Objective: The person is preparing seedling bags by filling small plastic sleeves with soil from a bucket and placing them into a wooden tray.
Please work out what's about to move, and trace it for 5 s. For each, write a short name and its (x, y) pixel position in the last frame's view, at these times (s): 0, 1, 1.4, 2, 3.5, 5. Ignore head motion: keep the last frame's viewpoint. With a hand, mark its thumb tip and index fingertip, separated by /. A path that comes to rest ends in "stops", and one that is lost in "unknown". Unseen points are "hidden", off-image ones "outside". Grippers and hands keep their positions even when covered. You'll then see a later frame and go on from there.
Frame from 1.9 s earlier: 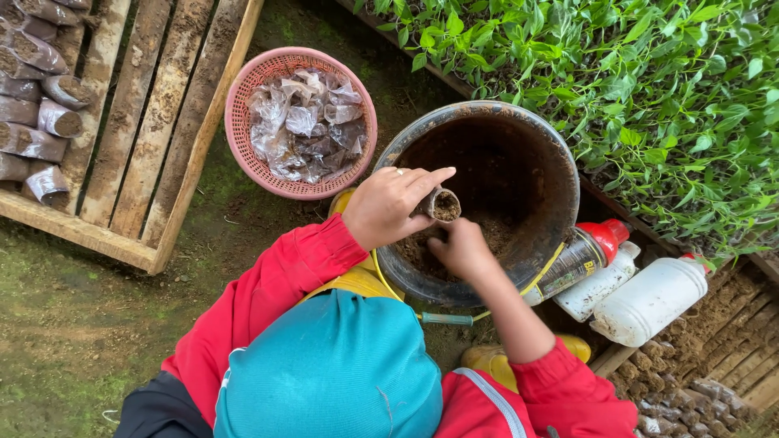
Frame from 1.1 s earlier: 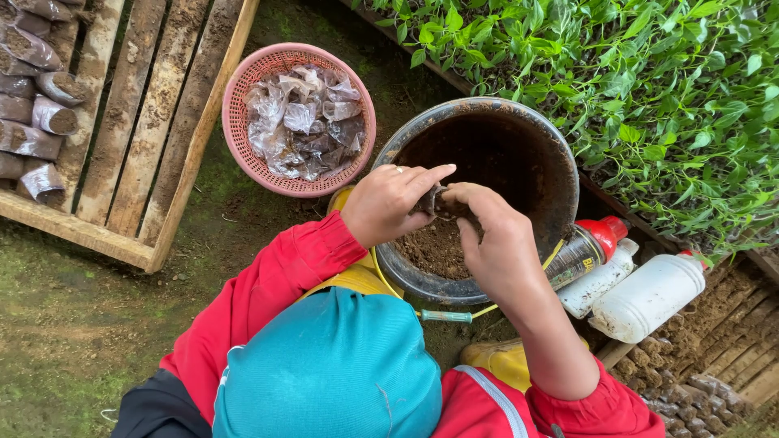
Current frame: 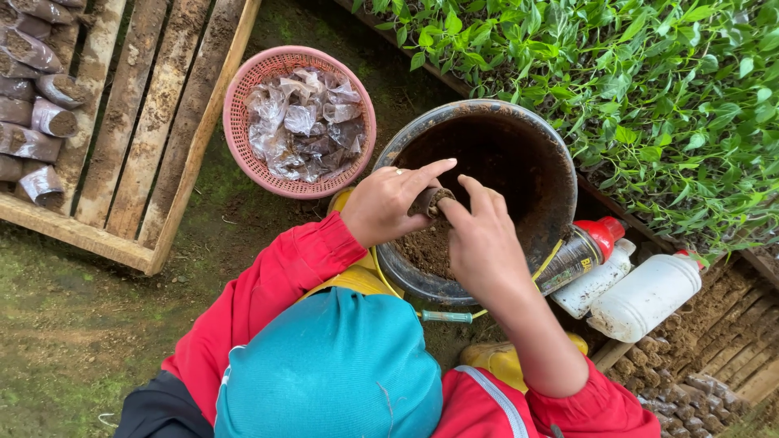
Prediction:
left hand: (435, 214)/(452, 158) (432, 213)/(449, 155) (434, 210)/(450, 154) (434, 213)/(449, 155) (435, 210)/(449, 152) (430, 213)/(434, 129)
right hand: (463, 230)/(441, 203) (476, 226)/(468, 206) (466, 220)/(448, 190) (465, 226)/(443, 199) (471, 210)/(446, 184) (447, 234)/(448, 171)

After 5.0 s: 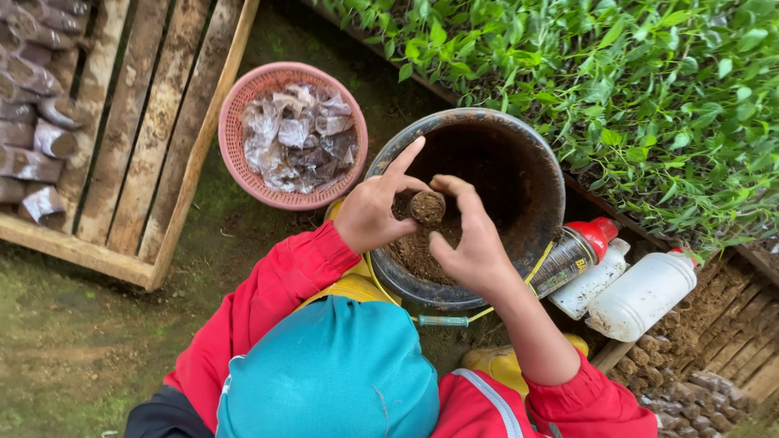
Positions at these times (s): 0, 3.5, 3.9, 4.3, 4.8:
right hand: (438, 240)/(437, 179) (710, 335)/(717, 317) (700, 341)/(694, 323) (593, 382)/(585, 382) (514, 340)/(499, 334)

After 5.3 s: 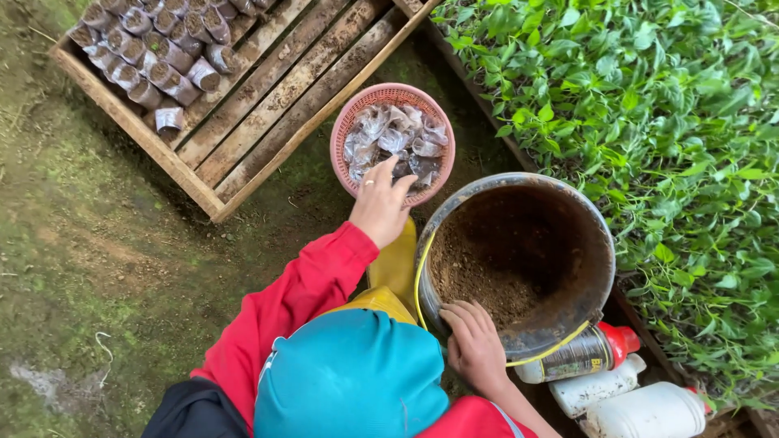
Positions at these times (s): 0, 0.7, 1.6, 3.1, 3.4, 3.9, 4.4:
small plastic seedling sleeve: hidden (459, 171) (531, 272) (498, 254) (496, 254) stops
left hand: (399, 204)/(412, 177) (432, 202)/(449, 183) (517, 251)/(526, 241) (482, 261)/(497, 247) (487, 259)/(501, 243) stops
right hand: (458, 331)/(442, 312) (469, 323)/(457, 311) (542, 275)/(542, 272) (499, 265)/(504, 251) (504, 264)/(507, 249) (501, 272)/(504, 249) (511, 264)/(517, 244)

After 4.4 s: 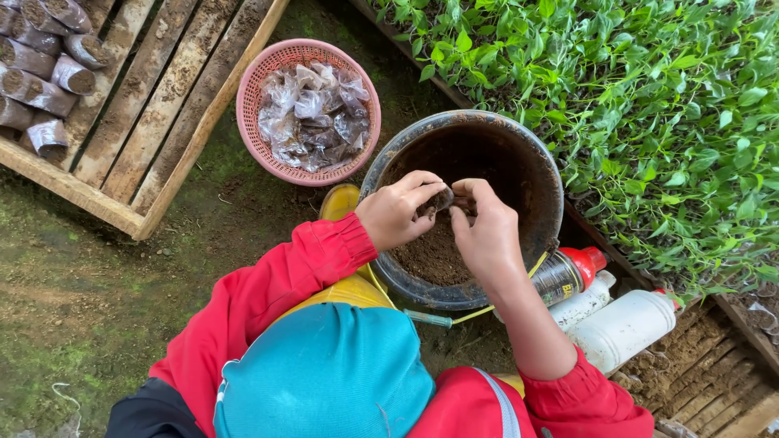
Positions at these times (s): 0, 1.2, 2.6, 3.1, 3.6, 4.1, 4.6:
left hand: (432, 209)/(441, 188) (429, 204)/(439, 183) (434, 212)/(445, 191) (426, 220)/(456, 175) (435, 218)/(451, 166) (435, 221)/(447, 177) (442, 214)/(451, 181)
right hand: (454, 211)/(457, 188) (413, 253)/(411, 235) (439, 203)/(441, 181) (446, 203)/(448, 195) (457, 200)/(457, 175) (420, 237)/(426, 217) (468, 227)/(470, 195)

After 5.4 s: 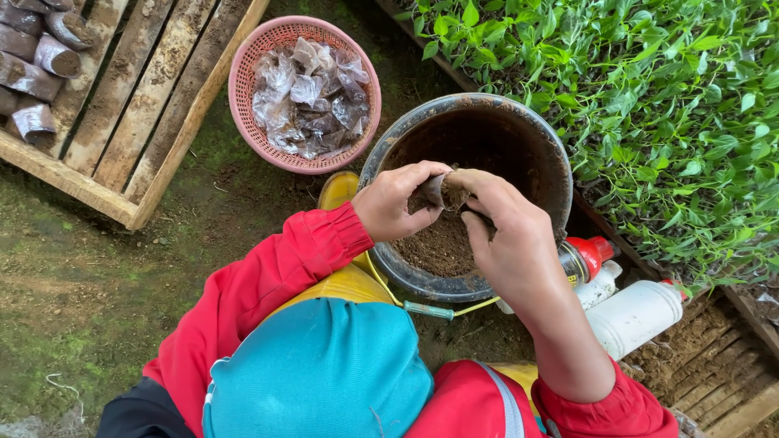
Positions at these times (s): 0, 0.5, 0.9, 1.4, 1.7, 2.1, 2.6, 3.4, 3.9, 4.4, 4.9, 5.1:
left hand: (444, 204)/(453, 170) (436, 210)/(452, 173) (437, 214)/(453, 177) (434, 209)/(450, 171) (434, 206)/(447, 165) (433, 203)/(451, 162) (434, 205)/(452, 167) (436, 205)/(449, 164) (441, 198)/(446, 155) (450, 202)/(450, 163) (444, 207)/(447, 171) (446, 207)/(445, 171)
right hand: (467, 209)/(452, 172) (470, 225)/(445, 199) (473, 231)/(444, 205) (480, 196)/(467, 177) (416, 230)/(408, 223) (454, 213)/(450, 200) (465, 201)/(450, 182) (478, 190)/(458, 162) (415, 233)/(406, 229) (470, 202)/(461, 186) (457, 192)/(441, 184) (461, 195)/(437, 180)

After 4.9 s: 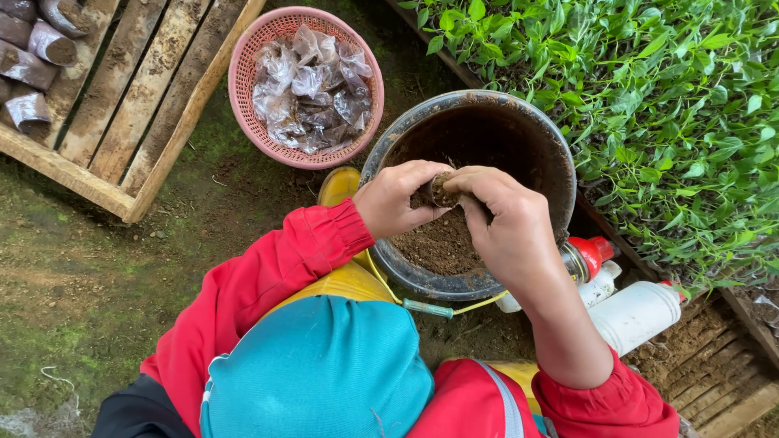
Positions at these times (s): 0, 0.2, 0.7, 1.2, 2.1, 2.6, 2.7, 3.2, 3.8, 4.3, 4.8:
small plastic seedling sleeve: (438, 190) (436, 191) (442, 188) (434, 195) (435, 172) (439, 177) (441, 178) (440, 180) (419, 188) (429, 192) (439, 200)
left hand: (447, 207)/(451, 171) (449, 207)/(449, 171) (448, 207)/(453, 167) (445, 214)/(452, 172) (443, 192)/(447, 145) (441, 192)/(448, 154) (441, 193)/(449, 154) (441, 195)/(447, 151) (434, 198)/(439, 117) (436, 208)/(442, 124) (428, 215)/(442, 130)
right hand: (462, 193)/(446, 184) (466, 196)/(442, 181) (485, 212)/(462, 179) (484, 227)/(448, 196) (422, 220)/(410, 211) (477, 195)/(471, 179) (477, 190)/(470, 171) (483, 199)/(452, 152) (443, 212)/(429, 165) (450, 233)/(443, 166) (444, 221)/(446, 175)

